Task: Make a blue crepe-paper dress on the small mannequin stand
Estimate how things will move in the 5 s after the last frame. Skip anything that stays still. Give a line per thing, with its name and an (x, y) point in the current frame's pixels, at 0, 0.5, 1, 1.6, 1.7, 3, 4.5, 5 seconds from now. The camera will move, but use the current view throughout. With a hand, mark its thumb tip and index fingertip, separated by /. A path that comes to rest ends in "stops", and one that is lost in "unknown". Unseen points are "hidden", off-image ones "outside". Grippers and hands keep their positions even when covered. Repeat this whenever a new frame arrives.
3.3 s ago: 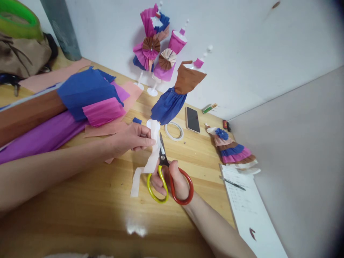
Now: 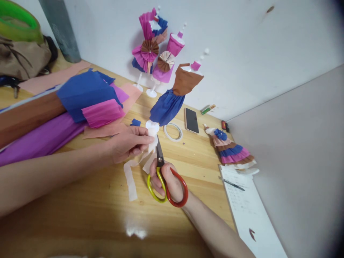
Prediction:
scissors with red and yellow handles: (162, 168) (161, 169) (162, 169) (162, 169) (162, 169) (164, 171) (164, 161) (153, 165)
pale pink crepe strip with a thin tail: (149, 146) (148, 147) (149, 147) (150, 148) (150, 149) (150, 151) (116, 97) hidden
left hand: (157, 140)/(145, 145) (155, 140)/(145, 145) (154, 140)/(144, 145) (155, 144)/(145, 148) (156, 146)/(144, 149) (155, 149)/(143, 151) (111, 79)/(110, 86) unknown
right hand: (166, 163)/(152, 175) (165, 168)/(150, 176) (166, 168)/(150, 175) (167, 169)/(150, 176) (168, 167)/(150, 175) (171, 161)/(151, 176) (160, 167)/(162, 150) (161, 163)/(155, 152)

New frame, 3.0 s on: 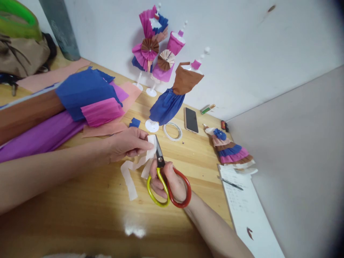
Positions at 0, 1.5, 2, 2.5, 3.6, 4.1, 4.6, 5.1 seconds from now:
scissors with red and yellow handles: (163, 171) (163, 160) (153, 163) stops
pale pink crepe strip with a thin tail: (149, 150) (115, 96) hidden hidden (120, 121) (112, 112) (118, 120) hidden
pale pink crepe strip: hidden (129, 132) hidden hidden (167, 113) (159, 115) (150, 131) (152, 137)
left hand: (155, 148)/(143, 150) (111, 77)/(109, 84) unknown
right hand: (170, 160)/(150, 175) (159, 166)/(161, 150) (160, 162)/(155, 151) (132, 157)/(129, 153) (172, 125)/(171, 123) (166, 128)/(169, 128) (161, 132)/(164, 133) (159, 136)/(162, 136)

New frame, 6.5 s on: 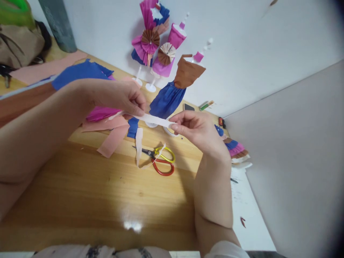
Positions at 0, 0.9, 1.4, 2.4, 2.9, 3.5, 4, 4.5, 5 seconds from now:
pale pink crepe strip with a thin tail: (153, 120) (167, 122) (168, 120) (169, 112) (169, 110) (169, 109) (163, 117) (151, 68) (158, 82)
pale pink crepe strip: (139, 152) (139, 152) (139, 152) (139, 152) (139, 152) (139, 152) (139, 152) (125, 143) (109, 133)
left hand: (140, 115)/(133, 118) (162, 126)/(157, 130) (162, 124)/(158, 127) (159, 114)/(156, 119) (160, 114)/(159, 119) (166, 116)/(168, 114) (154, 113)/(151, 117) (137, 65)/(136, 71) (150, 79)/(143, 91)
right hand: (169, 126)/(170, 123) (193, 110)/(180, 110) (183, 114)/(189, 114) (192, 115)/(186, 111) (183, 115)/(187, 108) (191, 105)/(187, 110) (176, 119)/(175, 123) (131, 154)/(135, 160) (133, 133)/(130, 135)

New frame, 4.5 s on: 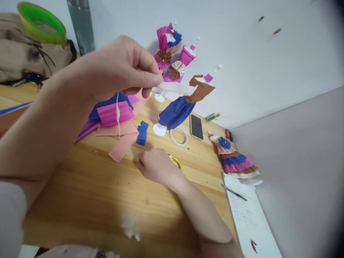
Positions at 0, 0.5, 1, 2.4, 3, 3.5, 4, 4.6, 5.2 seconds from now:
scissors with red and yellow handles: (174, 161) (174, 161) (164, 165) (189, 138) (192, 138) (189, 144) (190, 143) (204, 132) (196, 137)
pale pink crepe strip with a thin tail: (168, 86) (175, 100) (175, 129) (172, 133) (162, 141) (160, 148) (168, 158) (176, 141) (180, 138)
pale pink crepe strip: (138, 148) (124, 140) (121, 125) stops
left hand: (157, 83)/(154, 87) (169, 97)/(162, 106) (168, 126)/(160, 130) (165, 128)/(156, 131) (175, 141)/(161, 148) (176, 147)/(171, 158) (181, 151)/(168, 153) (183, 124)/(178, 132) (185, 125)/(179, 131)
right hand: (140, 160)/(143, 167) (143, 141)/(140, 142) (174, 175)/(165, 162) (176, 138)/(187, 120) (177, 144)/(187, 127) (176, 146)/(183, 129) (176, 149)/(184, 130) (191, 140)/(199, 126) (178, 144)/(194, 132)

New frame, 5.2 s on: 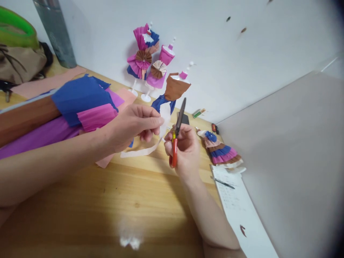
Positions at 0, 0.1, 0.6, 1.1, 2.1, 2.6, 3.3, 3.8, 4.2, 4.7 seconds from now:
scissors with red and yellow handles: (176, 135) (180, 134) (177, 136) (191, 134) (174, 142) (172, 143) (168, 145) stops
left hand: (164, 124)/(158, 131) (165, 124)/(158, 132) (166, 127)/(158, 137) (162, 120)/(157, 128) (167, 119)/(164, 127) (162, 118)/(160, 125) (164, 120)/(159, 125) (161, 119)/(160, 125) stops
right hand: (160, 143)/(175, 131) (162, 142)/(178, 129) (161, 140)/(175, 128) (183, 143)/(180, 123) (176, 152)/(155, 131) unknown

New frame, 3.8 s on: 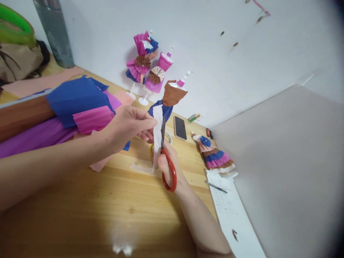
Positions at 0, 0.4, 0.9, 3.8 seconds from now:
pale pink crepe strip with a thin tail: (157, 140) (157, 140) (156, 140) (159, 151)
left hand: (158, 124)/(157, 130) (157, 123)/(157, 131) (159, 122)/(155, 130) (157, 131)/(158, 139)
right hand: (160, 156)/(151, 152) (157, 156)/(156, 157) (159, 156)/(145, 142) (161, 155)/(147, 144)

